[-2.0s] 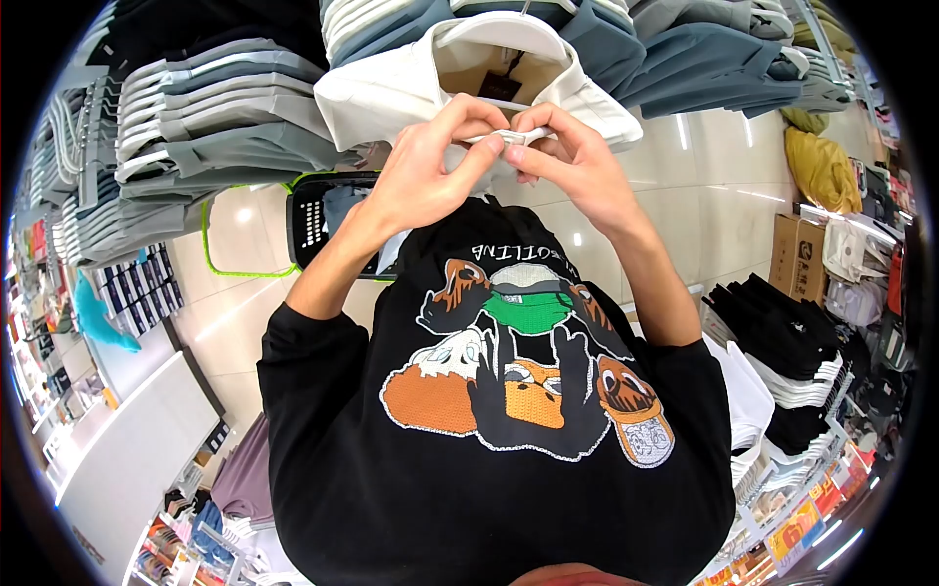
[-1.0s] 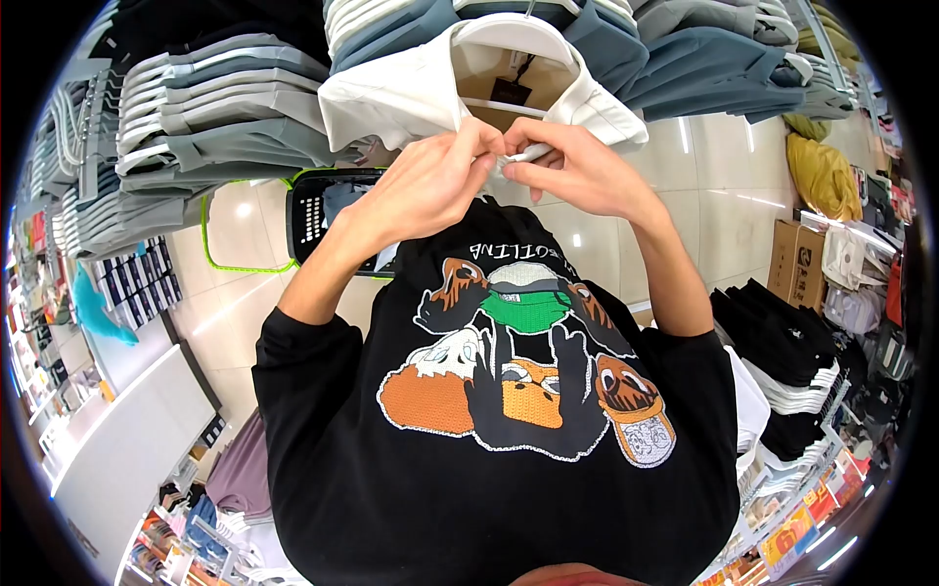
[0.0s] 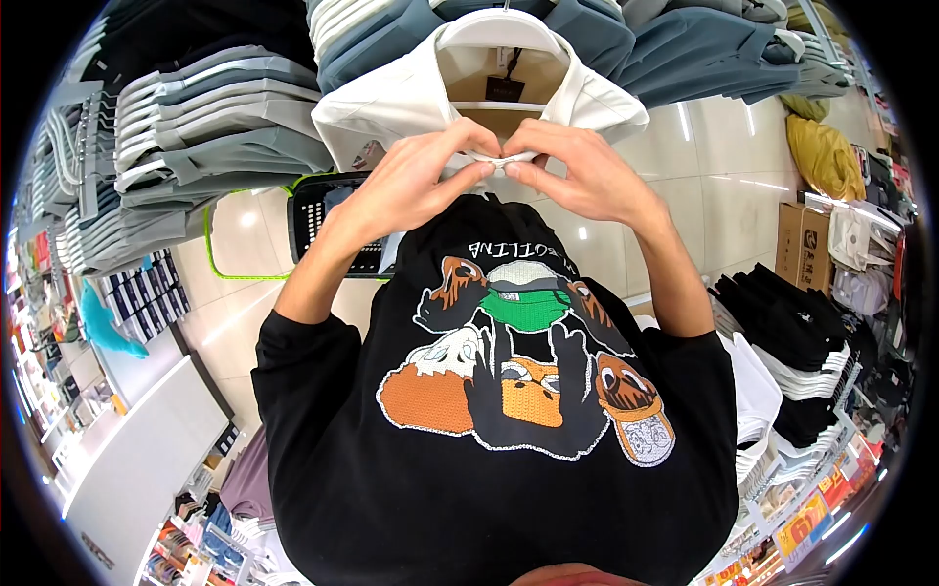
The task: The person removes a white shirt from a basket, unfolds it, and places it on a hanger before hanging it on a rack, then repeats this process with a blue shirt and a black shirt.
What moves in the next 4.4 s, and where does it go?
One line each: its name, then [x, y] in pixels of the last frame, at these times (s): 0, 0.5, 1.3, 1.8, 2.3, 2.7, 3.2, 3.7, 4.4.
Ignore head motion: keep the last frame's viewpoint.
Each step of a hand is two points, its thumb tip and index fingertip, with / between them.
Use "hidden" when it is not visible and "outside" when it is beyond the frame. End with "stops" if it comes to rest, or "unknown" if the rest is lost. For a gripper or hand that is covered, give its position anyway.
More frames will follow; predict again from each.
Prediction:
white polo shirt on a hanger: [484, 100] [477, 102] [480, 83] [484, 84] [490, 102] [599, 90] [723, 107] [788, 131] [797, 132]
bunch of dark blue shirts on hangers: [587, 37] [587, 37] [587, 37] [587, 37] [587, 37] [587, 37] [587, 37] [587, 37] [510, 67]
left hand: [491, 168]/[488, 143] [378, 73]/[370, 48] [363, 100]/[354, 94] [356, 97]/[352, 98] [328, 128]/[336, 126] [331, 98]/[364, 104] [468, 45]/[493, 56] [628, 63]/[625, 39] [612, 101]/[615, 84]
right hand: [514, 168]/[513, 154] [593, 87]/[588, 66] [611, 61]/[621, 23] [613, 51]/[623, 25] [614, 78]/[626, 85] [702, 79]/[712, 98] [781, 88]/[777, 104] [782, 142]/[783, 146] [766, 118]/[769, 118]

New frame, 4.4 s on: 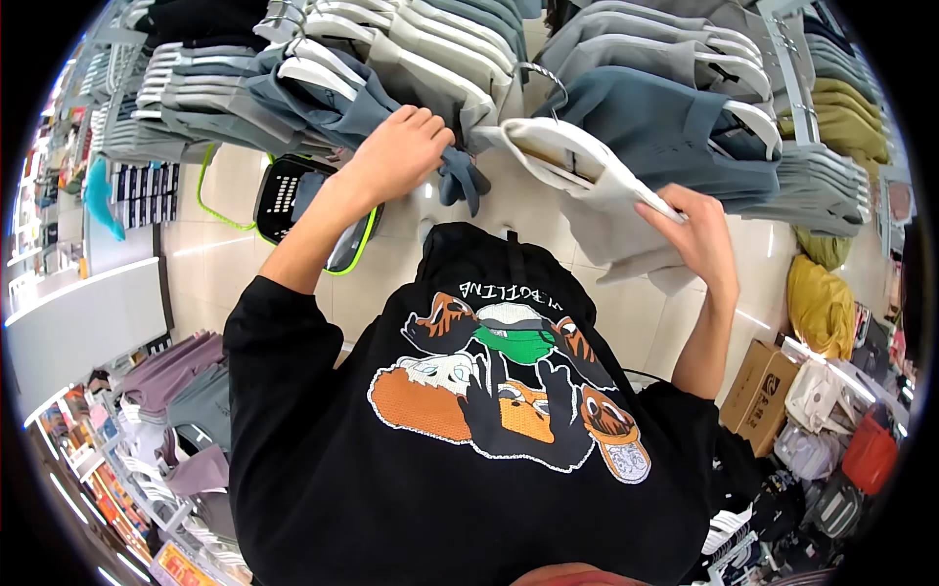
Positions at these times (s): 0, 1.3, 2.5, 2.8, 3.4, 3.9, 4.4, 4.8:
white polo shirt on a hanger: [609, 208] [388, 78] [289, 37] [289, 37] [289, 37] hidden hidden hidden
bunch of dark blue shirts on hangers: [359, 114] [359, 128] [415, 117] [429, 120] [427, 103] stops
left hand: [436, 156]/[443, 139] [428, 186]/[436, 171] [291, 84]/[273, 54] [305, 65]/[284, 35] [265, 135]/[257, 118] [289, 297]/[300, 301] [239, 297]/[244, 306] [255, 270]/[260, 281]
right hand: [643, 203]/[658, 207] [433, 69]/[458, 65] [426, 93]/[432, 58] [437, 65]/[442, 38] [429, 95]/[429, 71] [354, 237]/[350, 239] [282, 274]/[281, 275] [284, 249]/[286, 245]

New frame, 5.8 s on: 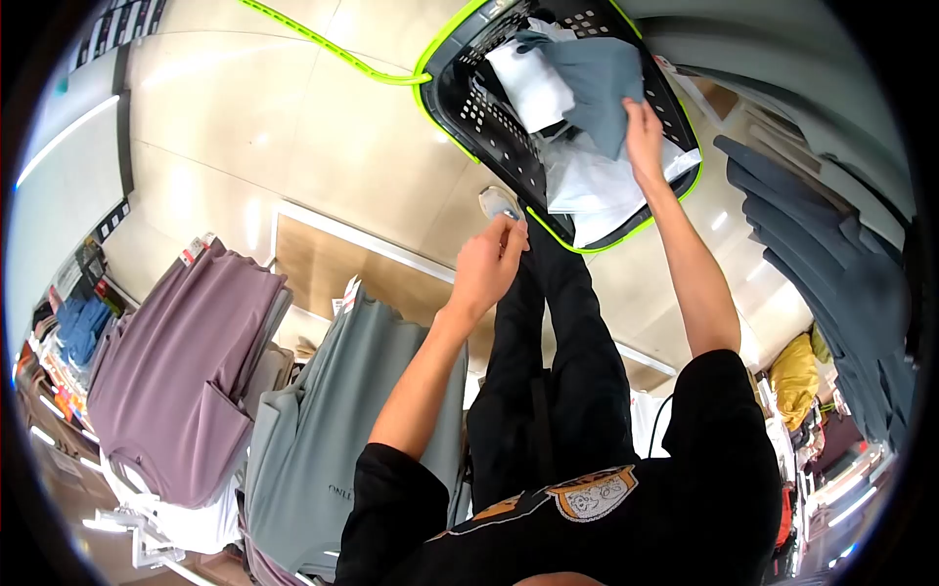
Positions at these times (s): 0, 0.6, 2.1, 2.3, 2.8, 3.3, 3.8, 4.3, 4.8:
blue polo shirt: [599, 88] [729, 420] [801, 520] [793, 513] [793, 511] [811, 482] [819, 487] [827, 479] [826, 476]
left hand: [522, 224]/[517, 237] [576, 489]/[640, 387] [801, 538]/[812, 526] [779, 535]/[790, 523] [790, 511]/[804, 508] [833, 473]/[831, 470] [821, 480]/[817, 477] [825, 491]/[827, 476] [851, 457]/[852, 451]
right hand: [621, 97]/[616, 100] [788, 411]/[778, 384] [782, 521]/[794, 518] [788, 506]/[796, 501] [786, 517]/[797, 500] [795, 496]/[796, 488] [821, 492]/[827, 496] [821, 485]/[822, 479] [818, 496]/[804, 495]

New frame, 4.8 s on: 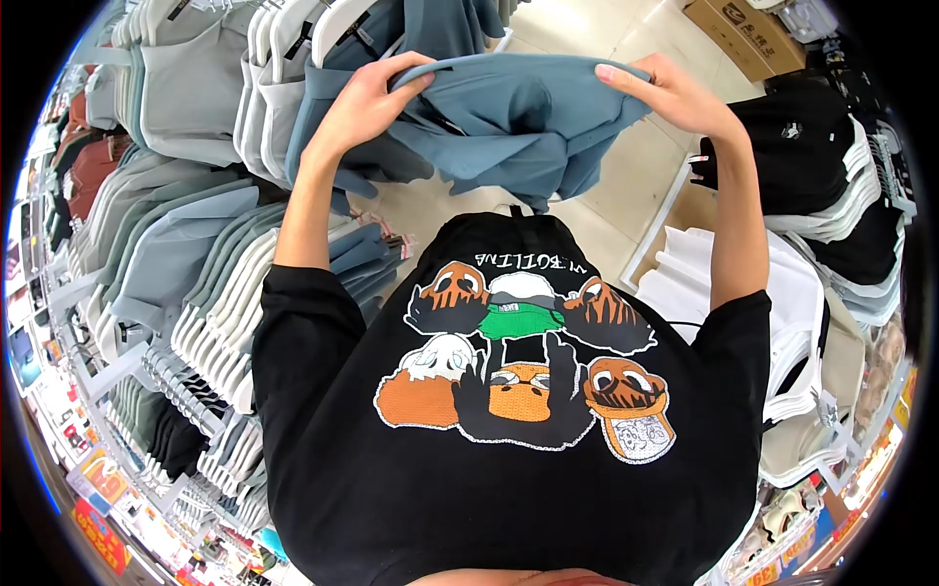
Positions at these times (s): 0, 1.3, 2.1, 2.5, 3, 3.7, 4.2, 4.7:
blue polo shirt: [516, 125] [554, 121] [560, 171] [578, 145] [552, 27] outside outside outside
left hand: [428, 76]/[432, 66] [505, 48]/[511, 61] [496, 155]/[486, 120] [438, 142]/[440, 131] [429, 48]/outside [482, 0]/[475, 12] outside outside
right hand: [599, 74]/[640, 109] [635, 126]/[625, 88] [618, 118]/[623, 123] [668, 103]/[662, 93] outside outside outside outside

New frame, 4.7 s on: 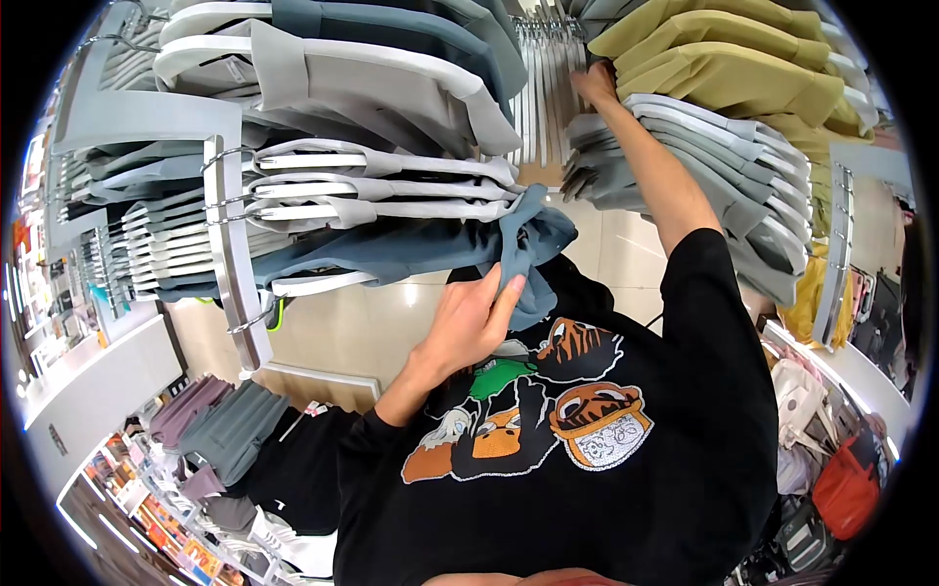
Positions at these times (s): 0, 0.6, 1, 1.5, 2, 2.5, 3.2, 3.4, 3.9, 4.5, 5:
blue polo shirt: [528, 249] [530, 274] [478, 337] [379, 398] [318, 428] [342, 436] [341, 403] [334, 409] [355, 417] [363, 434] [373, 440]
white plastic hanger: [578, 95] [581, 129] [587, 258] [491, 385] [387, 408] [375, 436] [318, 446] [305, 403] [323, 425] [342, 448] [355, 441]
left hand: [517, 281]/[517, 268] [511, 293]/[512, 284] [460, 348]/[465, 339] [357, 389]/[365, 372] [370, 436]/[366, 416] [351, 444]/[347, 429] [299, 442]/[296, 423] [284, 431]/[283, 413] [313, 429]/[310, 411] [328, 447]/[328, 430] [304, 427]/[296, 413]
right hand: [574, 65]/[587, 59] [571, 80]/[573, 89] [601, 266]/[600, 272] [577, 438]/[563, 428] [378, 407]/[386, 398] [376, 432]/[376, 420] [418, 363]/[414, 351] [444, 363]/[432, 352] [395, 419]/[397, 405] [411, 442]/[415, 430] [413, 448]/[422, 426]

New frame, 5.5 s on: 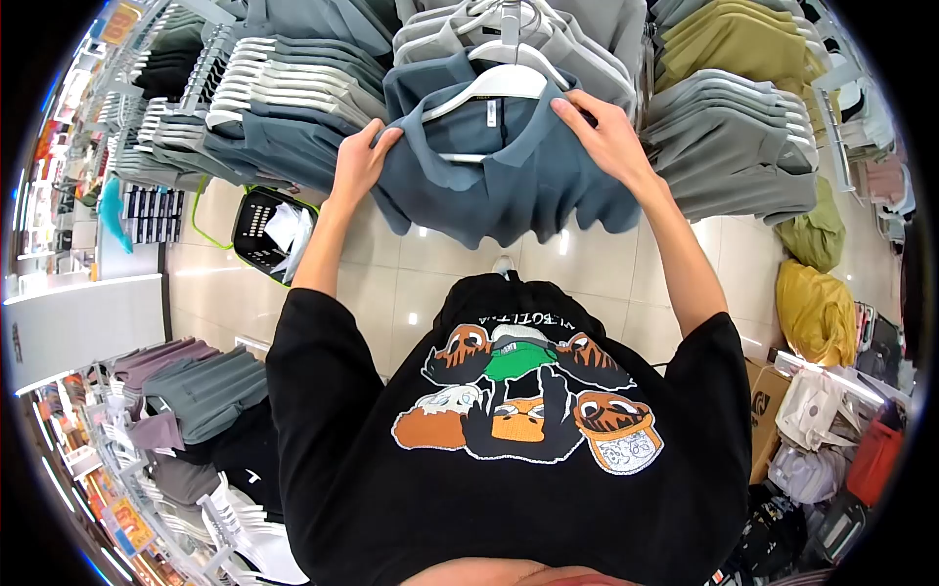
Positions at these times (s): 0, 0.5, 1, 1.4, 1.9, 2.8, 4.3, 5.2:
blue polo shirt: [499, 168] [497, 137] [501, 135] [502, 140] [492, 144] [488, 148] [481, 149] [479, 150]
left hand: [400, 127]/[380, 134] [376, 133]/[363, 120] [437, 129]/[447, 115] [480, 130]/[477, 130] [484, 141]/[492, 146] [491, 154]/[491, 167] [479, 160]/[485, 156] [473, 176]/[479, 156]
right hand: [556, 104]/[560, 102] [606, 135]/[621, 118] [534, 140]/[533, 129] [507, 162]/[507, 150] [503, 157]/[501, 147] [512, 173]/[506, 160] [503, 165]/[508, 150] [511, 169]/[508, 157]

